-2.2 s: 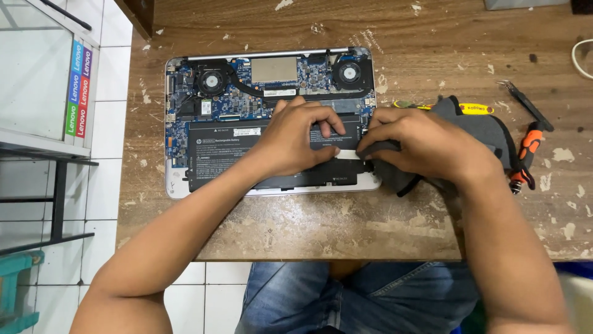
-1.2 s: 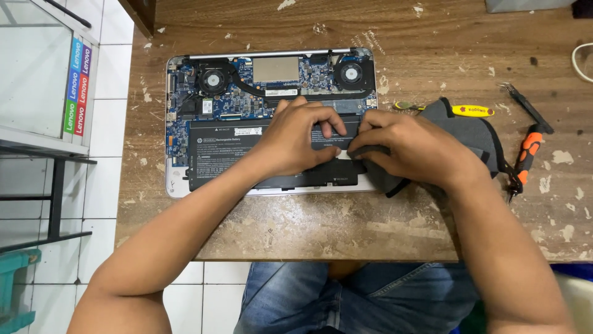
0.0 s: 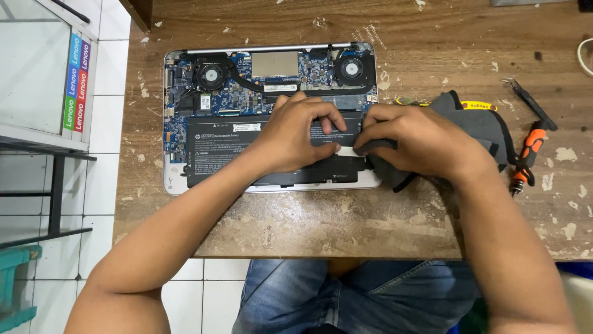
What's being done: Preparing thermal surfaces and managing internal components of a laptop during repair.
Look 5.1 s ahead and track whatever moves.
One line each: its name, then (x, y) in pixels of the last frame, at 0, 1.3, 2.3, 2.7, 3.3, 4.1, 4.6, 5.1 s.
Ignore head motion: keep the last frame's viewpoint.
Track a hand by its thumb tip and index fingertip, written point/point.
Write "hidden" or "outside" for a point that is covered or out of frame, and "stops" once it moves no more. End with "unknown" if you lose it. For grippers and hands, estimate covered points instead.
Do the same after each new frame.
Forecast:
gray cleaning cloth: (457, 133) (455, 133) (448, 133) (452, 133) (446, 134) (440, 134) (470, 128) (463, 130)
white ribbon cable: (347, 151) (347, 151) (341, 150) (344, 150) (338, 149) (351, 147) (359, 145) (354, 151)
left hand: (334, 150)/(341, 131) (333, 149)/(341, 132) (333, 148)/(341, 132) (334, 148)/(342, 131) (330, 143)/(340, 129) (328, 139)/(338, 127) (340, 137)/(341, 132) (350, 156)/(342, 148)
right hand: (370, 153)/(361, 148) (372, 159)/(361, 152) (360, 156)/(354, 151) (368, 156)/(359, 150) (358, 156)/(346, 149) (348, 152)/(342, 149) (392, 140)/(378, 136) (378, 156)/(365, 149)

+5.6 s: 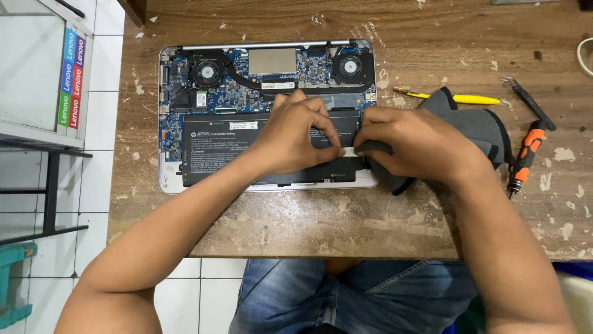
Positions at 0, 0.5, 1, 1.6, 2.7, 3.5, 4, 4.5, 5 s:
gray cleaning cloth: (456, 128) (443, 130) (457, 126) (463, 126) (460, 134) (461, 136) stops
right hand: (374, 157)/(359, 144) (357, 158)/(346, 138) (376, 155)/(367, 147) (381, 150)/(373, 144) (375, 141)/(374, 130) (376, 143)/(376, 133) (374, 142)/(373, 133) (374, 141)/(376, 135) (380, 140)/(383, 134)

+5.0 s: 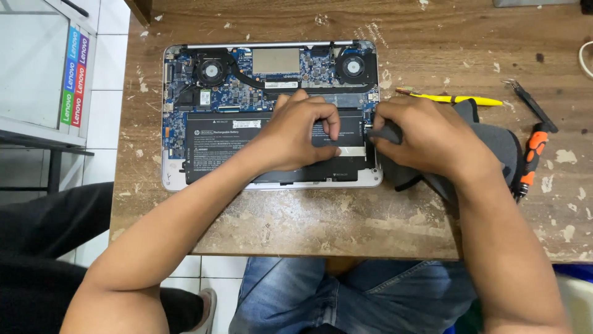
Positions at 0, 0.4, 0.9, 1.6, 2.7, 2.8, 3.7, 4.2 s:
right hand: (383, 140)/(386, 134) (384, 159)/(382, 157) (380, 163)/(378, 162) (378, 166)/(376, 161) (375, 154)/(367, 147) (376, 164)/(369, 159) (378, 144)/(374, 136) (376, 161)/(368, 154)

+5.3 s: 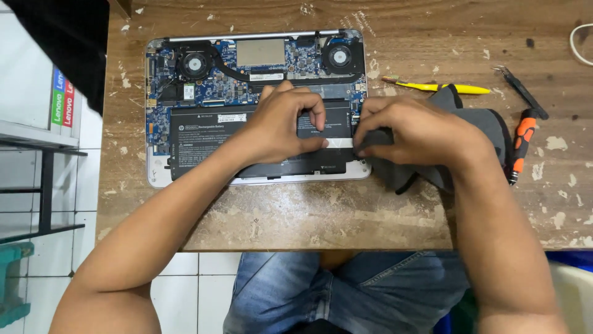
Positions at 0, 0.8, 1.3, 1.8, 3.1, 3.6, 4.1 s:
gray cleaning cloth: (449, 125) (456, 123) (453, 122) (451, 124) (447, 137) stops
right hand: (364, 155)/(356, 146) (363, 150)/(359, 144) (361, 151)/(359, 145) (368, 145)/(364, 138) (369, 151)/(369, 138) (366, 158)/(375, 145) (367, 158)/(372, 148)

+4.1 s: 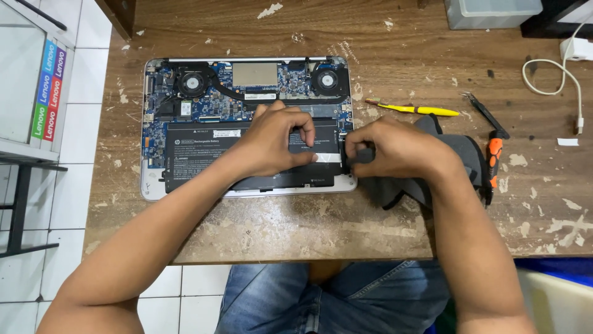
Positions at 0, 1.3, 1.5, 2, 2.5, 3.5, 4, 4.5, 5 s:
gray cleaning cloth: (428, 156) (425, 155) (425, 156) (422, 154) (419, 155) (412, 158) (417, 155) (417, 153) (412, 154)
white ribbon cable: (328, 158) (327, 158) (326, 158) (327, 158) (327, 159) (320, 147) stops
left hand: (314, 160)/(309, 146) (311, 159)/(308, 147) (312, 161)/(308, 147) (312, 160)/(308, 147) (313, 160)/(309, 147) (305, 151)/(301, 137) stops
right hand: (354, 173)/(358, 164) (356, 159)/(358, 150) (355, 158)/(356, 150) (351, 150)/(350, 143) (348, 148)/(348, 143) (344, 145)/(343, 137) (345, 158)/(339, 154) (345, 158)/(340, 150) (343, 143)/(341, 137)

